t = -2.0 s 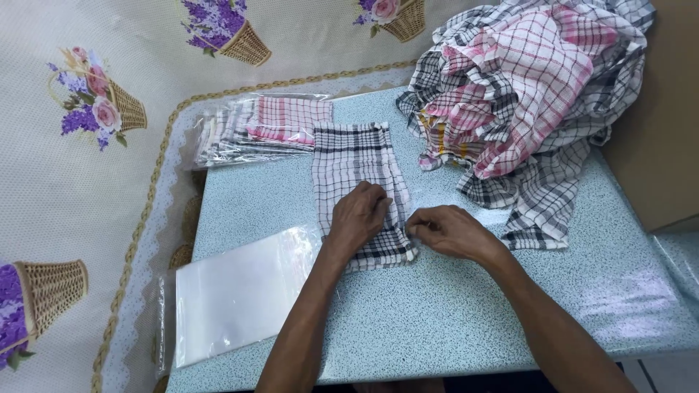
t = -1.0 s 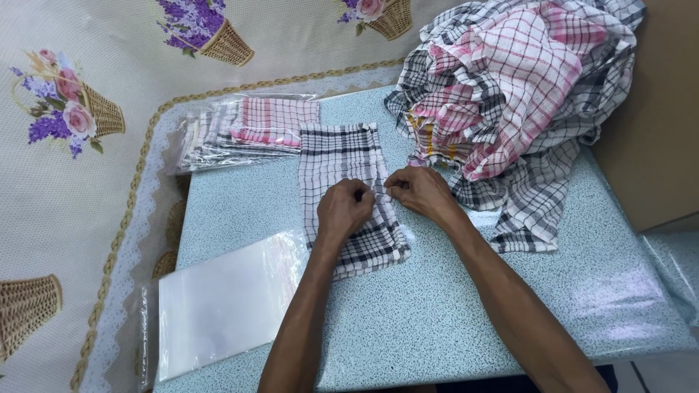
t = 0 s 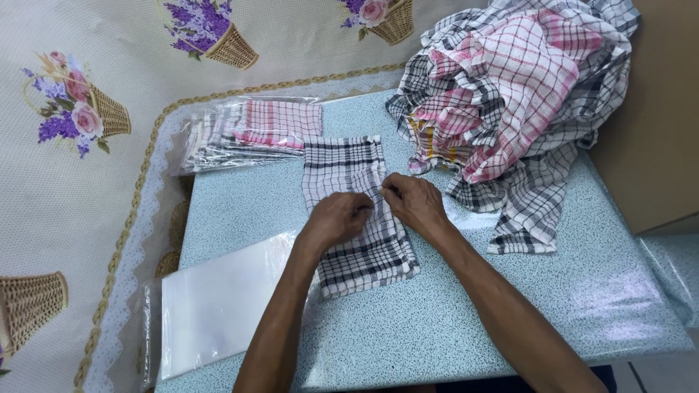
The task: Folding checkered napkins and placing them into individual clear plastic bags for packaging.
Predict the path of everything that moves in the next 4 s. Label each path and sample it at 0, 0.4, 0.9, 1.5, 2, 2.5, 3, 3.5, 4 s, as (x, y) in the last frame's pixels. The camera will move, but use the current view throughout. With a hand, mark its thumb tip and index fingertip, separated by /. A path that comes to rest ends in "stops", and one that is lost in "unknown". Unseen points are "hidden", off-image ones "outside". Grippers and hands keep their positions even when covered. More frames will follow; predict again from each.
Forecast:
left hand: (363, 213)/(374, 210) (358, 154)/(379, 131) (361, 133)/(367, 137) (353, 144)/(356, 144) (377, 147)/(380, 140) (364, 146)/(361, 143) (364, 147)/(367, 150) (383, 168)/(378, 152) (384, 162)/(380, 140)
right hand: (388, 194)/(383, 192) (392, 196)/(387, 193) (397, 192)/(394, 183) (398, 195)/(396, 197) (398, 196)/(394, 193) (404, 193)/(401, 193) (404, 193)/(400, 195) (396, 196)/(397, 192) (401, 198)/(394, 190)

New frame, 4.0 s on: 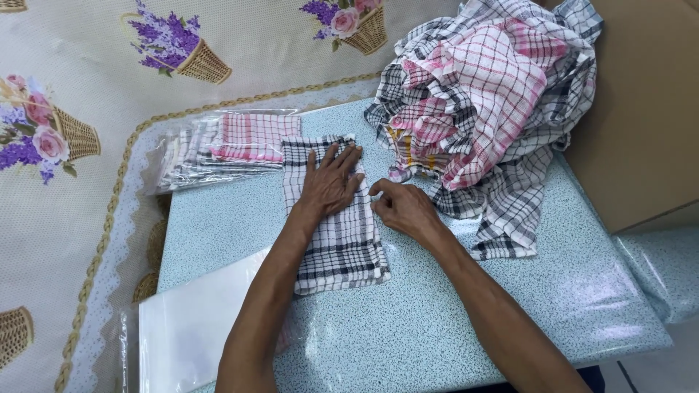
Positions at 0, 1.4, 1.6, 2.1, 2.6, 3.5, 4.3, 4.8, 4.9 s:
black and white checkered napkin: (331, 213) (330, 212) (331, 212) (333, 212) (333, 211) (332, 214) (349, 248) (352, 242) (351, 242)
left hand: (365, 172)/(361, 149) (351, 250)/(360, 245) (374, 262)/(378, 260) (383, 279)/(385, 268) (341, 279)/(353, 252) (374, 317)/(374, 260) (298, 228)/(310, 217) (340, 194)/(335, 172) (355, 196)/(357, 181)
right hand: (383, 208)/(376, 200) (377, 232)/(364, 198) (379, 229)/(364, 196) (374, 218)/(365, 199) (371, 216)/(366, 201) (344, 220)/(329, 199) (321, 261)/(320, 244) (293, 309)/(290, 264) (297, 306)/(292, 265)

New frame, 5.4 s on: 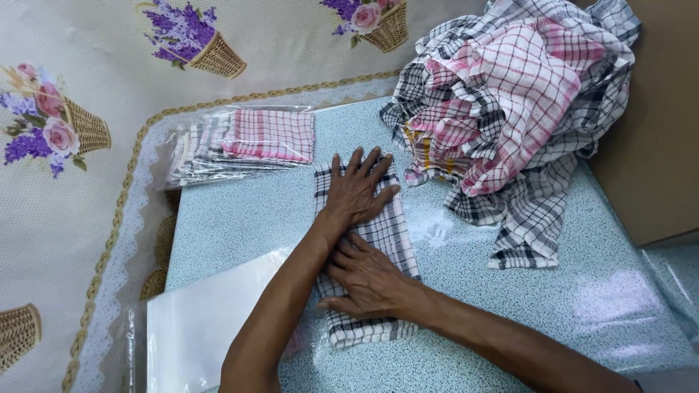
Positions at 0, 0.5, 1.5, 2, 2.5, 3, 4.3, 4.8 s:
black and white checkered napkin: (365, 248) (367, 248) (361, 248) (358, 244) (357, 239) (357, 235) (354, 224) (360, 242)
left hand: (398, 187)/(389, 156) (397, 185)/(390, 154) (348, 234)/(361, 215) (323, 342)/(336, 326) (321, 321)/(327, 304) (321, 296)/(321, 288) (319, 294)/(326, 282) (321, 282)/(330, 278)
right hand: (319, 307)/(312, 260) outside/(301, 320) (381, 347)/(364, 316) (345, 362)/(339, 320) (409, 306)/(401, 291) (409, 284)/(410, 253) (409, 286)/(392, 266) (418, 260)/(413, 261)

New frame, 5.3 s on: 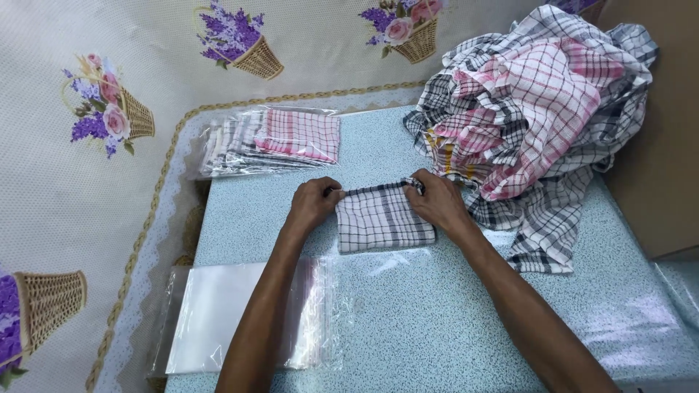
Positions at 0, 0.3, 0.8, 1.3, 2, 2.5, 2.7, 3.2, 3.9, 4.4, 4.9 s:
black and white checkered napkin: (383, 218) (401, 228) (401, 231) (402, 231) (398, 234) (395, 238) (395, 237) (366, 218) stops
left hand: (342, 195)/(342, 191) (353, 230)/(356, 229) (354, 228)/(357, 234) (364, 216)/(366, 200) (375, 228)/(377, 211) (392, 243)/(392, 211) (395, 243)/(392, 215) (379, 223)/(380, 201) (381, 225)/(376, 202) (382, 227)/(377, 203) (384, 230)/(372, 203)
right hand: (408, 191)/(412, 185) (410, 189)/(412, 182) (410, 184)/(412, 176) (411, 188)/(411, 177) (398, 189)/(393, 177) (398, 193)/(390, 183) (397, 189)/(391, 185) (400, 237)/(396, 236) (402, 281)/(387, 256) (408, 286)/(402, 266) (412, 221)/(405, 195)

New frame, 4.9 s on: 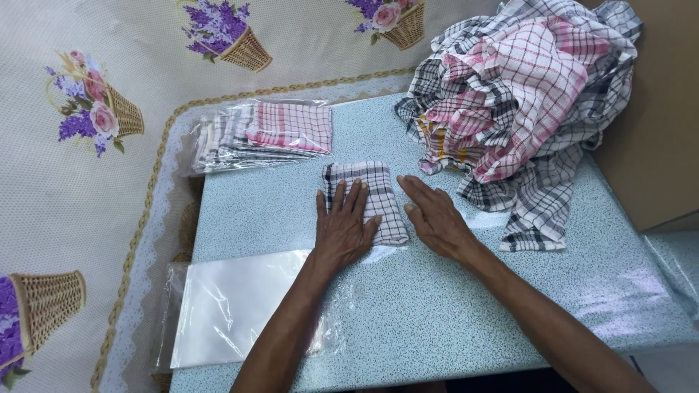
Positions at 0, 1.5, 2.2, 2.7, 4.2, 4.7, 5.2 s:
black and white checkered napkin: (364, 204) (391, 206) (392, 198) stops
single clear plastic bag: hidden hidden hidden hidden hidden (289, 286) (369, 229)
left hand: (380, 216)/(367, 189) (359, 218)/(351, 200) (295, 172)/(308, 166) (310, 248)/(309, 235) (305, 227)/(304, 236) (314, 232)/(317, 226) (316, 225)/(317, 196)
right hand: (407, 205)/(399, 180) (359, 220)/(347, 193) (318, 295)/(303, 274) (320, 273)/(324, 233) (324, 261)/(328, 253) (335, 242)/(336, 239) (406, 165)/(399, 160)

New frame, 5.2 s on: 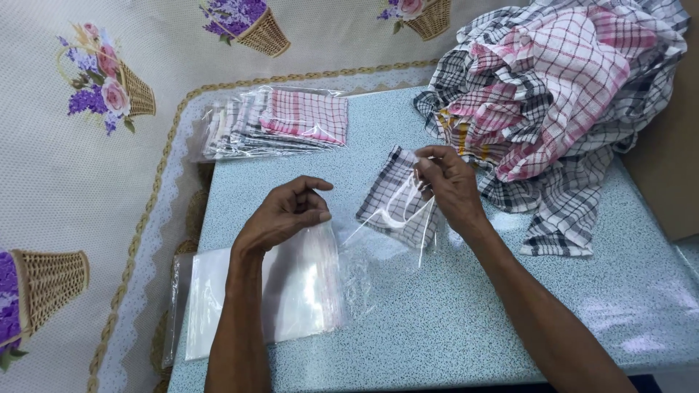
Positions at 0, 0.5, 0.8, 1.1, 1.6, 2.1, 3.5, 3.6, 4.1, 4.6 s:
single clear plastic bag: (384, 226) (360, 209) (355, 213) (356, 219) (356, 221) (342, 215) (311, 213) stops
left hand: (329, 219)/(332, 189) (312, 186)/(299, 154) (331, 188)/(333, 177) (393, 221)/(377, 190) (382, 219)/(376, 188) (366, 221)/(368, 186) (339, 207)/(336, 205) (333, 208)/(336, 205) (349, 212)/(336, 203) (347, 215)/(353, 214)
right hand: (427, 161)/(420, 155) (424, 171)/(421, 161) (389, 210)/(387, 196) (386, 203)/(389, 204) (386, 209)/(385, 201) (389, 205)/(389, 202) (420, 240)/(412, 231) (418, 230)/(405, 223) (374, 229)/(374, 222) (387, 207)/(381, 204)

